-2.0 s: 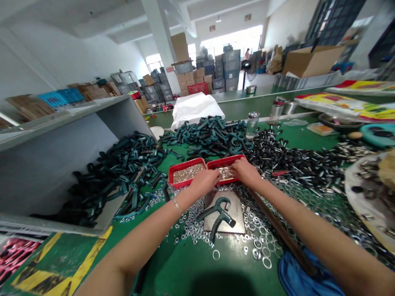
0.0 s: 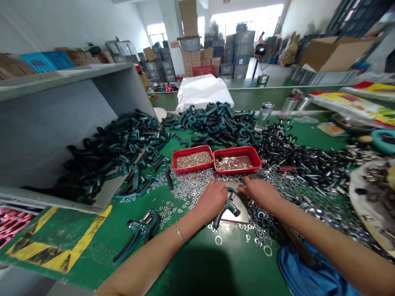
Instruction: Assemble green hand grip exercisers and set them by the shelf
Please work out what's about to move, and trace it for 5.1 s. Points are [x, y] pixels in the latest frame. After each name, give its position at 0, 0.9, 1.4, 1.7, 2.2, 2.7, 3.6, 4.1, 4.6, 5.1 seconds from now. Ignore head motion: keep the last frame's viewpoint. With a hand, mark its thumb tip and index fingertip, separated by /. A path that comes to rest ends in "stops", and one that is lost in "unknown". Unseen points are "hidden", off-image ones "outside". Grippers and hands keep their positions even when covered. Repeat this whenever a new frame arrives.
green hand grip exerciser: [226, 206] [228, 204] [227, 203] [228, 202] [233, 201] [234, 201] [230, 199] stops
wooden-handled claw hammer: [283, 225] [269, 208] [262, 209] [260, 212] [291, 221] stops
small red-handled tool: [286, 169] [286, 169] [286, 169] [286, 169] [286, 169] [296, 161] [246, 179] [247, 177] stops
left hand: [228, 195]/[226, 196] [228, 210]/[230, 197] [227, 208]/[220, 181] [227, 209]/[221, 183] [221, 192]/[219, 180] [230, 204]/[227, 191] [230, 204]/[225, 193] stops
right hand: [241, 189]/[247, 186] [257, 202]/[259, 209] [251, 205]/[252, 210] [250, 205]/[251, 211] [295, 183]/[294, 183] [290, 166]/[292, 166] [237, 182]/[238, 185] stops

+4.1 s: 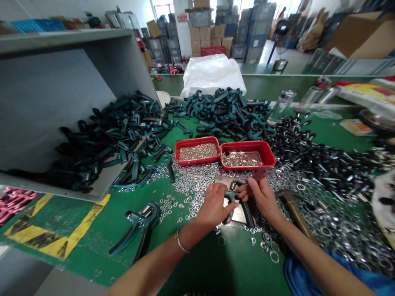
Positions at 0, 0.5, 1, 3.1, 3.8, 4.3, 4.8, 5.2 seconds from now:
green hand grip exerciser: [236, 198] [237, 197] [236, 196] [238, 202] [233, 202] [239, 199] [244, 201] [237, 203]
wooden-handled claw hammer: [302, 226] [302, 226] [302, 226] [302, 226] [302, 226] [302, 226] [307, 229] [311, 227]
small red-handled tool: [258, 176] [260, 178] [259, 176] [292, 185] stops
left hand: [236, 204]/[231, 191] [236, 204]/[230, 191] [236, 204]/[229, 190] [195, 149]/[197, 150] [222, 176]/[222, 178] [237, 195]/[235, 195] [240, 199]/[238, 198] [198, 152]/[198, 153]
right hand: [250, 179]/[248, 182] [250, 181]/[249, 184] [250, 180]/[248, 183] [209, 140]/[210, 147] [240, 193]/[239, 195] [244, 201]/[236, 196] [303, 229]/[300, 220] [302, 229]/[300, 221]

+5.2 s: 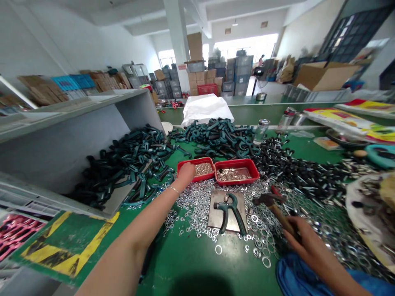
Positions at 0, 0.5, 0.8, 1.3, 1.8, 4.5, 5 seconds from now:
green hand grip exerciser: [230, 210] [230, 210] [230, 210] [230, 208] [231, 210] [150, 228] [150, 228]
wooden-handled claw hammer: [288, 227] [253, 218] [258, 220] [273, 227] [269, 216] [258, 224] [258, 224]
left hand: [195, 171]/[195, 172] [194, 169]/[195, 172] [221, 190]/[221, 193] [225, 191]/[227, 194] [229, 196]/[226, 192] [196, 204]/[201, 201] [196, 198]/[199, 199]
right hand: [282, 229]/[282, 224] [245, 215]/[251, 223] [249, 216]/[255, 225] [261, 212]/[260, 223] [260, 206]/[262, 219] [319, 189]/[329, 193] [235, 200]/[233, 198]

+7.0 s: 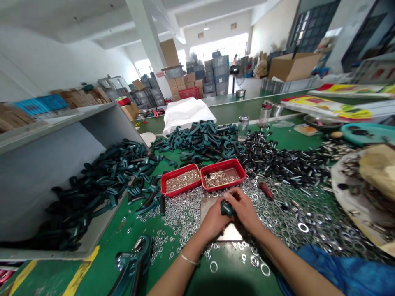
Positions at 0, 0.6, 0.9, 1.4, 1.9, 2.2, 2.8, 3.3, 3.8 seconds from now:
green slotted grip handle: [226, 209] [215, 205] [213, 207] [217, 203] [213, 203] [214, 207] [213, 211] [210, 204] [212, 202]
metal coil spring: [218, 193] [207, 187] [205, 191] [210, 194] [204, 187] [205, 189] [204, 191] [209, 192] [213, 194]
left hand: [232, 213]/[228, 202] [210, 191]/[215, 193] [209, 193]/[213, 195] [210, 195]/[214, 193] [206, 191]/[211, 193] [209, 192]/[213, 195] [205, 192]/[211, 194] [207, 194]/[210, 195] [209, 196]/[212, 195]
right hand: [225, 196]/[226, 197] [259, 198]/[260, 203] [233, 197]/[234, 196] [215, 206]/[215, 203] [272, 182]/[269, 181] [275, 177]/[273, 174] [219, 205]/[219, 201] [212, 202]/[219, 210] [214, 205]/[216, 220]

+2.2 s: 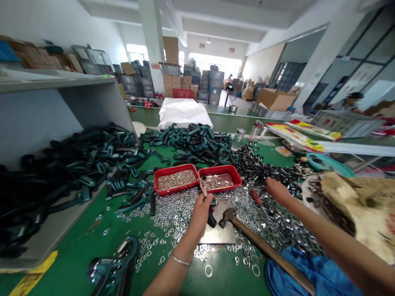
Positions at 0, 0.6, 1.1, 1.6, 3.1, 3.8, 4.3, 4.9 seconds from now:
wooden-handled claw hammer: [260, 243] [260, 243] [260, 243] hidden [268, 224] [267, 232] [257, 226] [259, 220]
green slotted grip handle: [211, 210] [212, 213] [210, 205] [212, 204] [206, 218] [210, 217] [211, 221] [214, 221]
metal coil spring: [204, 191] [205, 192] [211, 194] [214, 196] [216, 209] [217, 210] [218, 212] [219, 214]
right hand: [265, 186]/[264, 184] [225, 207]/[224, 203] [219, 203]/[223, 211] [221, 206]/[219, 222] [263, 224]/[268, 226] [253, 222]/[257, 230] [249, 223]/[252, 229] [244, 214]/[239, 206]

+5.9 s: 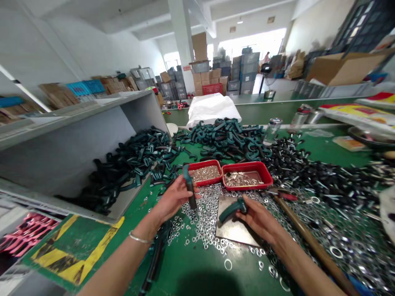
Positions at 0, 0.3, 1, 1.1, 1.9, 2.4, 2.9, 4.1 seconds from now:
green slotted grip handle: [233, 209] [250, 222] [247, 228] [247, 227] [235, 230] [235, 230] [235, 230] [242, 231]
green hooked grip handle: [189, 184] [232, 208] [237, 204] [236, 204] [229, 215] [229, 215] [235, 213] [235, 212]
left hand: [193, 189]/[192, 176] [238, 193]/[243, 202] [244, 203]/[244, 203] [242, 206]/[240, 202] [237, 196]/[230, 194] [235, 178]/[235, 179] [235, 211]/[234, 214] [239, 232]/[242, 222]
right hand: [244, 197]/[240, 200] [252, 199]/[256, 209] [251, 202]/[251, 210] [250, 204]/[251, 212] [251, 178]/[250, 181] [241, 174]/[241, 175] [255, 206]/[255, 209] [281, 215]/[285, 211]

